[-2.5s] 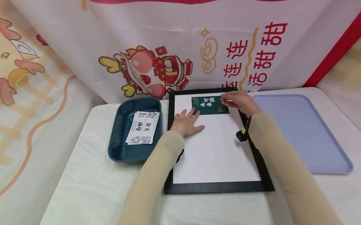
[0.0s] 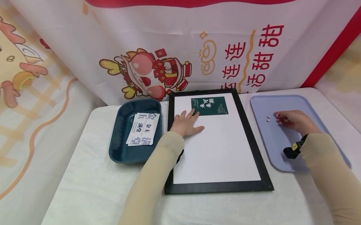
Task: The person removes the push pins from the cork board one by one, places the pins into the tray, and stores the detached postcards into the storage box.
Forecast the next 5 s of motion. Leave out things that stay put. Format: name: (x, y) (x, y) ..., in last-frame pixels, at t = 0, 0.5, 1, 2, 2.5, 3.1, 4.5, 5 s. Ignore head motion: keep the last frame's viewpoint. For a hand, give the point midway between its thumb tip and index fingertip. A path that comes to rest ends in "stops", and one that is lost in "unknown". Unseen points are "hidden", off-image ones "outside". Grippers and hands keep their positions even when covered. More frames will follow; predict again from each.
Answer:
green postcard with white lettering: (210, 106) (210, 106) (210, 106) (209, 111) (209, 114) (209, 113) (206, 112) (201, 99)
right hand: (272, 113) (272, 114) (269, 108) (238, 114) (236, 117) stops

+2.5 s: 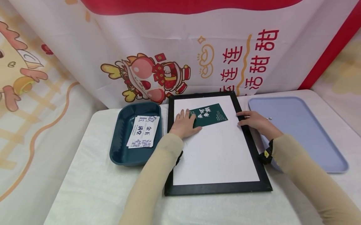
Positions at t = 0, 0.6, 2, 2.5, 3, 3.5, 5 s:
green postcard with white lettering: (208, 116) (208, 115) (205, 114) (200, 101) (185, 95) (163, 100) (141, 129)
left hand: (195, 121) (195, 120) (196, 118) (195, 107) (181, 102) (159, 106) (139, 134)

